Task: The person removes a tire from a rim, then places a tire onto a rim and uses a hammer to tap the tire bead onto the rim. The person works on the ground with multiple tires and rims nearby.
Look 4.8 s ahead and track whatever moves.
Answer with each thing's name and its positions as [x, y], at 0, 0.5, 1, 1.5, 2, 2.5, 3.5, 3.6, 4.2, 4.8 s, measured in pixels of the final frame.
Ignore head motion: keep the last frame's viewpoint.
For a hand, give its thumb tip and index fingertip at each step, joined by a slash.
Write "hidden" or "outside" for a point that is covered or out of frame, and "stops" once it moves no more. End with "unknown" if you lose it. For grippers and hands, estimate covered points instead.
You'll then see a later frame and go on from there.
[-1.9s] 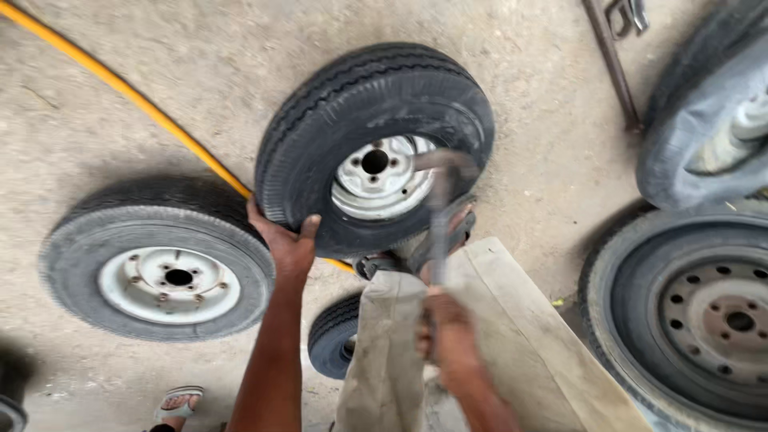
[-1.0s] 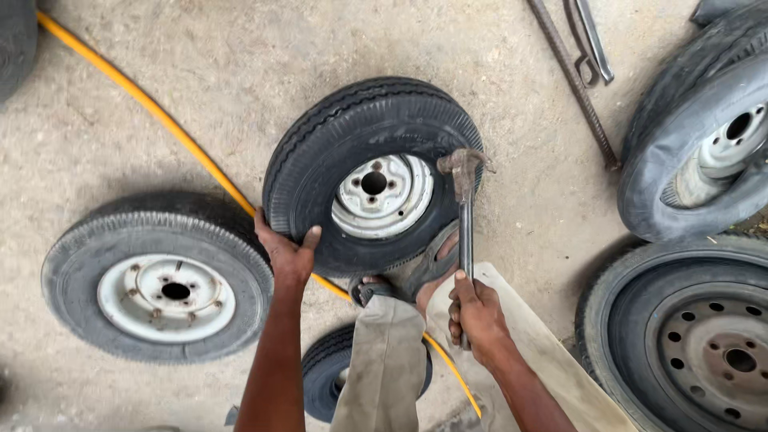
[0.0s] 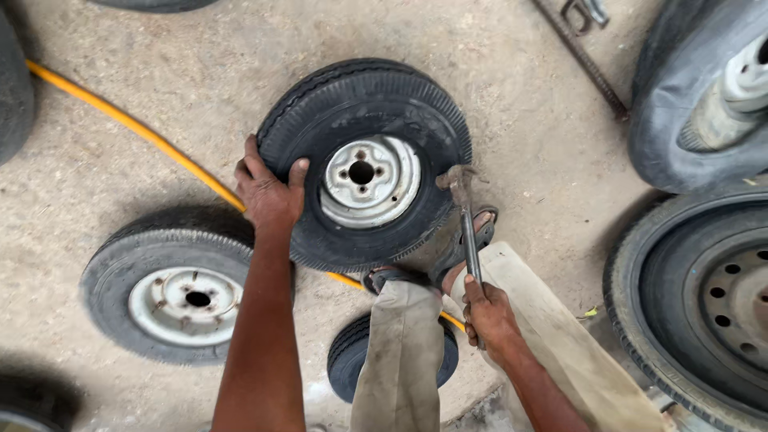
black tire on a silver rim: [362, 168] [346, 153] [354, 151] [358, 153] [360, 156] [361, 162] [364, 163] [363, 165] [361, 166] [355, 164]
metal claw hammer: [468, 240] [455, 166] [462, 218] [433, 233] [527, 117] [416, 243] [529, 194] [391, 273] [370, 271] [362, 267]
left hand: [306, 162]/[246, 137] [290, 195]/[237, 210] [311, 207]/[239, 189] [317, 194]/[247, 188] [329, 206]/[259, 197] [329, 206]/[259, 205] [327, 219]/[262, 216] [326, 217]/[260, 211] [317, 218]/[251, 213] [312, 221]/[247, 211]
right hand: [468, 277]/[465, 302] [463, 206]/[467, 232] [468, 256]/[474, 261] [440, 268]/[444, 278] [554, 169]/[538, 197] [427, 277]/[434, 299] [492, 241]/[476, 266] [419, 285]/[418, 309] [392, 292]/[393, 314] [377, 298]/[377, 323]

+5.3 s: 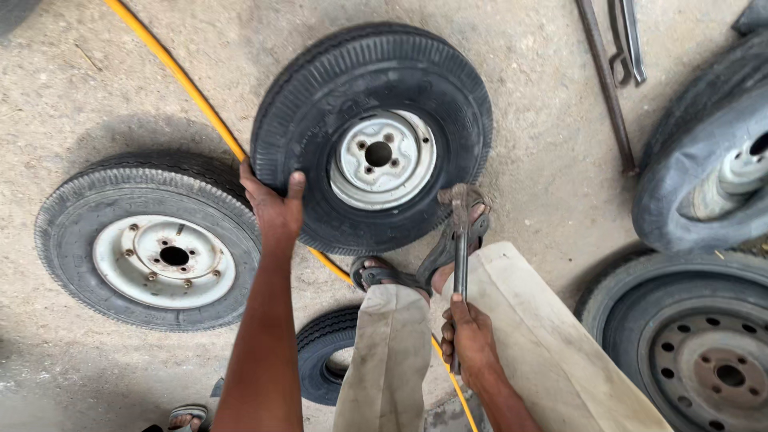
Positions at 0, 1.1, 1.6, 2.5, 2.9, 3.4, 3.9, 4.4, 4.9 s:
black tire on a silver rim: [374, 145] [387, 155] [392, 166] [390, 171] [393, 172] [393, 173] [389, 173] [385, 176] [379, 177]
metal claw hammer: [461, 264] [472, 191] [428, 271] [574, 153] [423, 282] [605, 227] [662, 226] [734, 224] [482, 232]
left hand: [307, 176]/[244, 164] [324, 174]/[260, 164] [330, 183]/[277, 181] [330, 191]/[270, 190] [334, 203]/[278, 200] [329, 204]/[275, 203] [323, 203]/[271, 201] [318, 209]/[267, 206] [308, 207]/[256, 204]
right hand: [456, 293]/[447, 317] [462, 228]/[465, 236] [443, 280]/[443, 308] [590, 201]/[572, 231] [452, 293]/[448, 317] [516, 263]/[506, 281] outside/[721, 198] [691, 197]/[652, 214] [489, 273]/[486, 293]

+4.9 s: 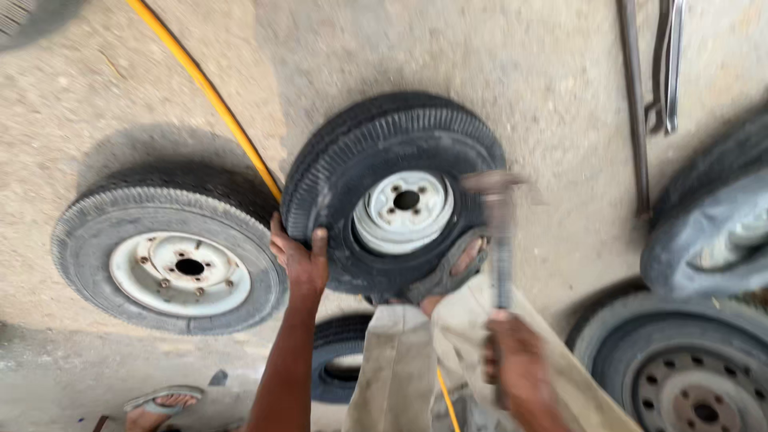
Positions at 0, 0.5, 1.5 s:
black tire on a silver rim: [398, 197] [398, 189] [401, 179]
metal claw hammer: [500, 270] [401, 304] [498, 242]
left hand: [325, 224]/[270, 213] [326, 215]/[275, 200] [359, 242]/[315, 224]
right hand: [505, 313]/[498, 331] [404, 345]/[401, 357] [496, 274]/[500, 288]

